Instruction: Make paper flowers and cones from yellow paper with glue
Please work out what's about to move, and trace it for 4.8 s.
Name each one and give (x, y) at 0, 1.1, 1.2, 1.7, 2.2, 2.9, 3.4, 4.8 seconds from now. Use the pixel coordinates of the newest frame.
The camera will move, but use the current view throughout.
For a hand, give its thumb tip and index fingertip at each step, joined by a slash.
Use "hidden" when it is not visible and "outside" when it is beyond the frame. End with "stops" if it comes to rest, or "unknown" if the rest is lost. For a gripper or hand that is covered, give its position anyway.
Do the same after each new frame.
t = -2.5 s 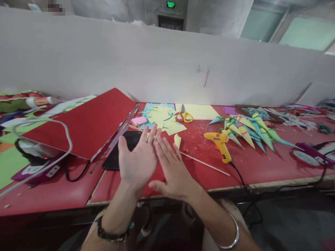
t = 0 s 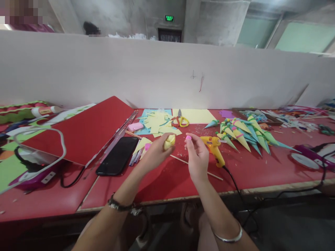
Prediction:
yellow paper cone: (169, 143) (160, 151) (160, 151) (167, 159) (160, 164) stops
small pink clay ball: (188, 139) (168, 145) (168, 145) (176, 154) stops
bright pink clay in plastic wrap: (148, 147) (148, 147) (148, 147) (148, 147) (150, 148) (156, 150) (159, 148) (154, 151)
left hand: (173, 145)/(174, 137) (167, 154)/(171, 143) (166, 154)/(170, 143) (170, 163)/(173, 144) (157, 153)/(155, 143) (159, 154)/(158, 147) (164, 160)/(166, 142) (157, 153)/(157, 145)
right hand: (188, 139)/(186, 136) (174, 147)/(170, 143) (174, 147)/(169, 144) (187, 140)/(184, 134) (185, 142)/(182, 137) (166, 154)/(165, 141) (164, 153)/(164, 144) (177, 144)/(178, 145)

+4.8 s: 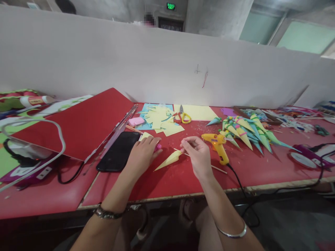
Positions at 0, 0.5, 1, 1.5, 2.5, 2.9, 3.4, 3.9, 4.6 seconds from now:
yellow paper cone: (171, 159) (174, 156) (170, 146) (168, 148) (168, 149) (169, 149) (169, 150) (166, 150) (170, 146)
small pink clay ball: (183, 151) (183, 151) (177, 136) (169, 131) (169, 132) (169, 132) (171, 133) (164, 135) (173, 132)
bright pink clay in plastic wrap: (158, 146) (145, 149) stops
left hand: (160, 149)/(160, 141) (175, 160)/(172, 153) (174, 149)/(173, 151) (175, 150)/(172, 151) (176, 153)/(174, 149) (177, 152)/(175, 149) (178, 154)/(176, 150) (177, 150)/(174, 153) (179, 149)/(178, 153)
right hand: (183, 140)/(183, 142) (185, 139)/(183, 137) (191, 136)/(187, 137) (189, 138)/(186, 140) (184, 141)/(185, 140) (184, 141)/(185, 142) (184, 141)/(183, 139) (184, 141)/(183, 140) (182, 145)/(179, 142)

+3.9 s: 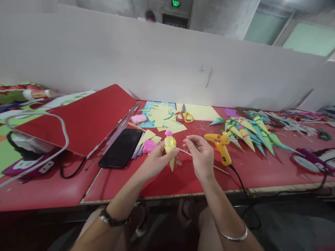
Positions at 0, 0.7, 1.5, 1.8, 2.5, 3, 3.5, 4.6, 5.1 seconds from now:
yellow paper cone: (171, 149) (174, 144) (181, 146) (181, 146) (180, 146) (176, 152) (181, 143) stops
small pink clay ball: (169, 133) (178, 130) (181, 127) (183, 127) (183, 127) (183, 141) (191, 132) (194, 131) (195, 131)
left hand: (181, 148)/(177, 151) (182, 147)/(181, 151) (192, 158)/(187, 163) (193, 160)/(190, 163) (189, 162)/(183, 163) (173, 162)/(169, 167) (178, 150)/(173, 161) (176, 149)/(168, 162) (175, 149)/(168, 161)
right hand: (187, 140)/(187, 138) (185, 143)/(182, 140) (192, 140)/(186, 137) (191, 140)/(186, 137) (187, 141)/(185, 140) (195, 137)/(190, 137) (197, 139)/(192, 135) (187, 143)/(186, 143) (189, 143)/(185, 145)

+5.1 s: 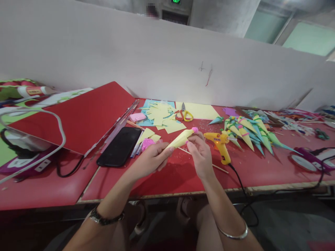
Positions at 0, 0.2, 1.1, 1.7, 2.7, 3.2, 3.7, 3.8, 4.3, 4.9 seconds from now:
yellow paper cone: (180, 140) (180, 140) (179, 141) (174, 150) (171, 159) (171, 159) (171, 159) (171, 159) (171, 159) (176, 150)
small pink clay ball: (195, 130) (195, 130) (192, 132) (180, 141) hidden hidden hidden hidden hidden hidden
bright pink clay in plastic wrap: (147, 144) (147, 144) (147, 144) (147, 144) (166, 146) (169, 147) (163, 149) (163, 149) (162, 152) (147, 147)
right hand: (188, 141)/(185, 144) (187, 141)/(185, 145) (192, 138)/(186, 141) (180, 147)/(179, 140) (175, 146)/(173, 144) (173, 148)/(170, 145) (174, 148)/(169, 146) (174, 148)/(169, 147) (181, 143)/(180, 145) (185, 139)/(185, 140)

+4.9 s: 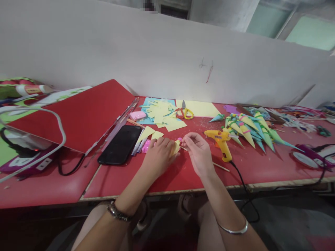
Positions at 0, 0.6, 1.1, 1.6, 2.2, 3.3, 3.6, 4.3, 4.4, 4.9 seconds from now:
yellow paper cone: (176, 148) (174, 138) (168, 134) (174, 135) (178, 140) (179, 139) (177, 140) stops
small pink clay ball: hidden (181, 131) (173, 121) (178, 121) (184, 124) (190, 124) (190, 127) stops
left hand: (177, 152)/(174, 145) (169, 145)/(170, 135) (168, 139)/(166, 147) (174, 139)/(170, 149) (181, 145)/(178, 150) (179, 149)/(176, 148) (174, 151)/(171, 150) (171, 150)/(169, 149) (171, 150)/(169, 149) (174, 149)/(169, 152)
right hand: (186, 137)/(186, 138) (192, 135)/(191, 132) (193, 134)/(192, 136) (194, 133)/(192, 135) (189, 137)/(185, 134) (185, 139)/(185, 136) (183, 142)/(182, 141) (182, 143)/(180, 143) stops

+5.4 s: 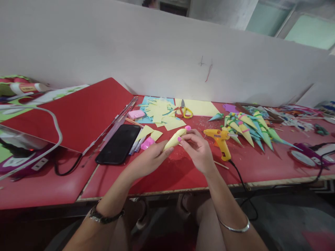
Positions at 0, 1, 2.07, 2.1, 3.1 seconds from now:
yellow paper cone: (175, 139) (175, 148) (170, 154) (170, 154) (177, 148)
small pink clay ball: (188, 128) (183, 134) hidden hidden hidden
bright pink clay in plastic wrap: (148, 144) (156, 149) (164, 144) (164, 145) (144, 138)
left hand: (174, 148)/(169, 156) (153, 155)/(159, 141) (170, 149)/(169, 143) (169, 148)/(169, 143) (173, 151)/(173, 146)
right hand: (181, 141)/(179, 142) (185, 141)/(179, 140) (170, 145)/(167, 144) (170, 145)/(168, 145) (181, 138)/(180, 134)

